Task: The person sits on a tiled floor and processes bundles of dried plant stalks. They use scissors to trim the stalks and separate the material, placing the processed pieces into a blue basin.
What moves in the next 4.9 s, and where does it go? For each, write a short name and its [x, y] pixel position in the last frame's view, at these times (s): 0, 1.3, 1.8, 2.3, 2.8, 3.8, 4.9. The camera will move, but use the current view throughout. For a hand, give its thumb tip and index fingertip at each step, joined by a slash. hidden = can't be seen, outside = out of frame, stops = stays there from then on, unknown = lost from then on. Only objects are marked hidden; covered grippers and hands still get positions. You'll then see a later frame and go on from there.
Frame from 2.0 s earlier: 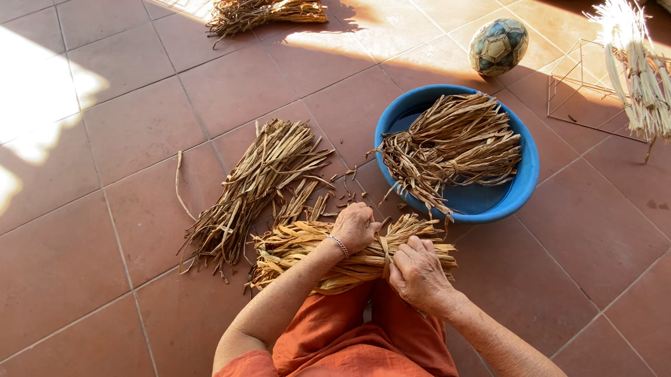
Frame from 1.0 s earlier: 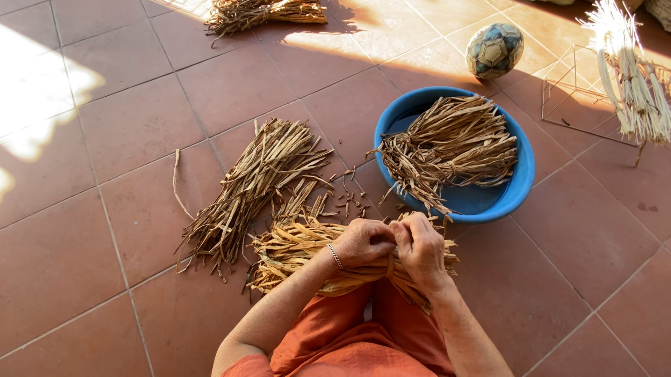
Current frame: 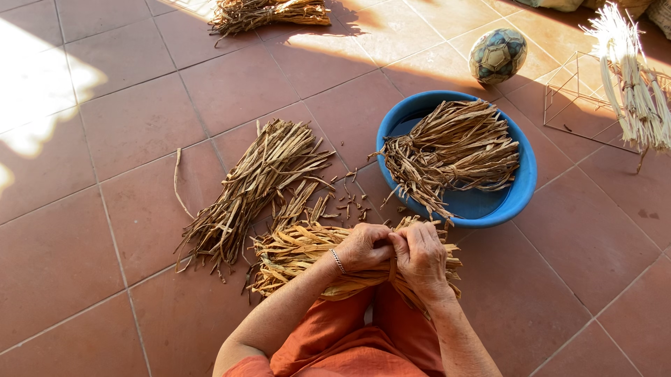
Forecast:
tied bundle of dried stalks: [351, 264] [350, 260] [348, 261] [346, 258] [353, 260] [446, 151] outside
left hand: [395, 248]/[393, 243] [382, 246]/[382, 241] [382, 260]/[385, 247] [381, 255]/[374, 253] [373, 275]/[370, 245] [474, 175]/[436, 115] [388, 199]/[389, 181]
right hand: [392, 234]/[400, 236] [391, 250]/[389, 244] [394, 250]/[387, 249] [402, 257]/[401, 253] [397, 282]/[403, 244] [401, 221]/[468, 141] outside/[585, 367]

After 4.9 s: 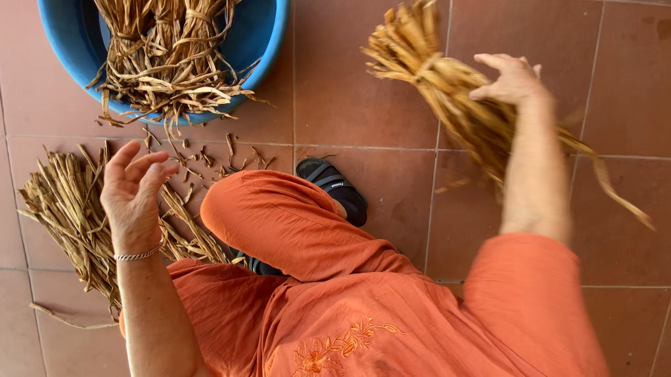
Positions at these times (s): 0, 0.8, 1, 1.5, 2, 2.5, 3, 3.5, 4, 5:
tied bundle of dried stalks: [472, 105] [453, 97] stops
small bunch of loose dried stalks: [187, 225] [187, 225] [187, 225] [188, 215] [204, 199] [219, 206] [205, 208] [216, 204] [220, 201] [235, 161]
left hand: [156, 168]/[137, 146] [160, 219]/[157, 214] [175, 214]/[179, 210] [214, 212]/[203, 213] [232, 220]/[223, 207] [238, 213]/[242, 205] [232, 214]/[230, 205] [240, 213]/[246, 199] [250, 211]/[244, 206] [219, 224]/[206, 210]
right hand: [465, 100]/[469, 57] [374, 56]/[373, 43] [284, 92]/[280, 76] [241, 219]/[236, 214] [209, 184]/[201, 182] [219, 184]/[215, 172] [221, 197]/[219, 193] [223, 197]/[222, 198] [218, 193]/[219, 195] [230, 145]/[236, 157]

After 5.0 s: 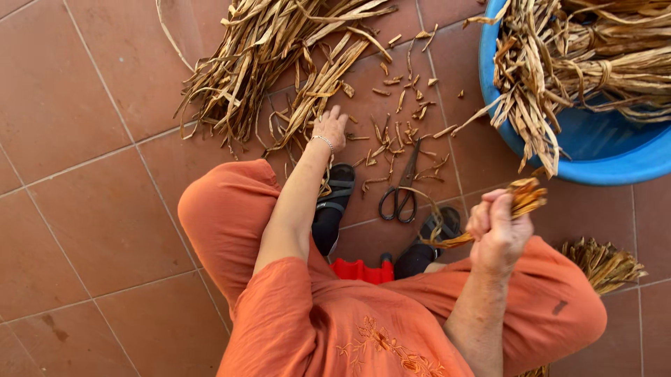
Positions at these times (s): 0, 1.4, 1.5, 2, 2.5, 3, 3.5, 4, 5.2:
small bunch of loose dried stalks: [498, 213] [449, 200] [452, 201] [446, 209] [409, 234] [440, 221] [447, 209] [455, 204] [458, 195]
left hand: [341, 134]/[349, 112] [394, 196]/[399, 181] [394, 199]/[400, 182] [388, 189]/[391, 180] [390, 172]/[393, 154] [392, 184]/[397, 171] [402, 202]/[407, 191] [398, 201]/[409, 187] [393, 208]/[400, 200]
right hand: [507, 195]/[491, 199] [466, 176]/[448, 179] [472, 179]/[456, 181] [480, 181]/[457, 187] [398, 225]/[401, 210] [430, 198]/[429, 189] [466, 184]/[455, 183] [465, 191]/[456, 186] [484, 178]/[477, 172]

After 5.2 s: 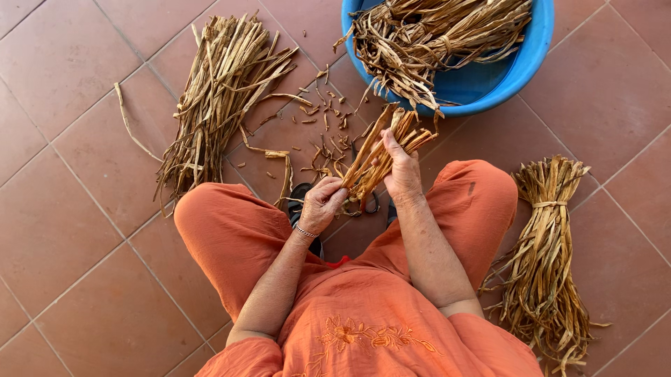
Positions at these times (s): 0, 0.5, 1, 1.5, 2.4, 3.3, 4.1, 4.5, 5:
small bunch of loose dried stalks: [383, 155] [402, 166] [452, 164] [446, 163] [368, 167] [383, 166] [371, 188] [360, 223] [377, 171]
left hand: [344, 191]/[348, 183] [312, 169]/[314, 161] [282, 166]/[285, 159] [308, 176]/[293, 158] [348, 175]/[345, 165] [303, 162]/[299, 152] [329, 161]/[335, 174] [284, 132]/[291, 129] [350, 161]/[355, 160]
right hand: [388, 130]/[385, 130] [414, 135]/[409, 125] [502, 125]/[480, 130] [461, 132]/[447, 141] [361, 149]/[357, 143] [379, 151]/[378, 148] [354, 180]/[350, 174] [349, 238]/[344, 233] [374, 153]/[367, 140]

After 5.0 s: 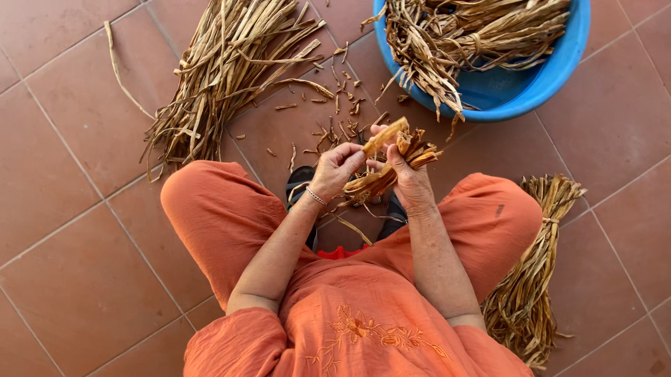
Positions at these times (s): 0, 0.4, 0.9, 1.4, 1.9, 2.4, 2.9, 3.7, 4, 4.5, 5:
small bunch of loose dried stalks: [390, 168] [391, 162] [369, 111] [230, 128] [301, 179] [309, 180] [279, 139] [257, 143] [260, 141] [261, 144] [272, 151]
black scissors: [363, 178] [363, 178] [363, 178] [363, 178] [363, 178] [363, 178] [363, 178] [363, 171] [375, 177] [363, 181] [346, 183]
left hand: [362, 152]/[367, 151] [390, 193]/[387, 151] [391, 121]/[390, 137] [139, 83]/[184, 106] [205, 200]/[243, 202] [350, 181]/[342, 124] [279, 130]/[286, 144] [257, 125]/[267, 128] [261, 127]/[272, 122] [269, 131]/[277, 118] [291, 140]/[293, 124]
right hand: [393, 149]/[386, 134] [384, 155]/[384, 129] [353, 180]/[382, 113] [353, 178]/[357, 168] [366, 164]/[370, 153] [351, 159]/[350, 147] [366, 165]/[394, 134] [344, 167]/[365, 165] [356, 188]/[363, 173] [375, 193]/[346, 174] [370, 188]/[332, 189]

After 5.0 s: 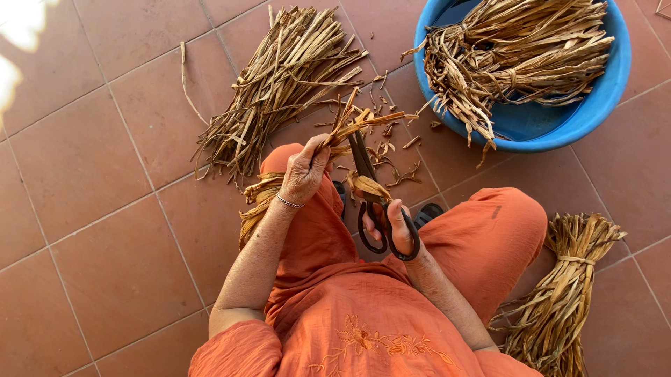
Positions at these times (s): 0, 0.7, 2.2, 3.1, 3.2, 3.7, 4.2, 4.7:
small bunch of loose dried stalks: [309, 159] [310, 158] [310, 174] [271, 132] [270, 132] [274, 135] [292, 144] [274, 130]
black scissors: [374, 194] [373, 191] [388, 194] [422, 175] [416, 177] [367, 199] [378, 183] [398, 186]
left hand: [328, 151]/[331, 136] [328, 144]/[335, 139] [340, 162]/[343, 149] [294, 129]/[300, 133] [288, 125]/[297, 130] [296, 129]/[304, 133] [318, 147]/[323, 149] [303, 133]/[304, 124]
right hand: [398, 200]/[360, 200] [377, 208]/[368, 187] [383, 206]/[392, 174] [422, 184]/[407, 182] [413, 180]/[404, 186] [376, 215]/[366, 188] [387, 191]/[371, 177] [401, 192]/[391, 188]

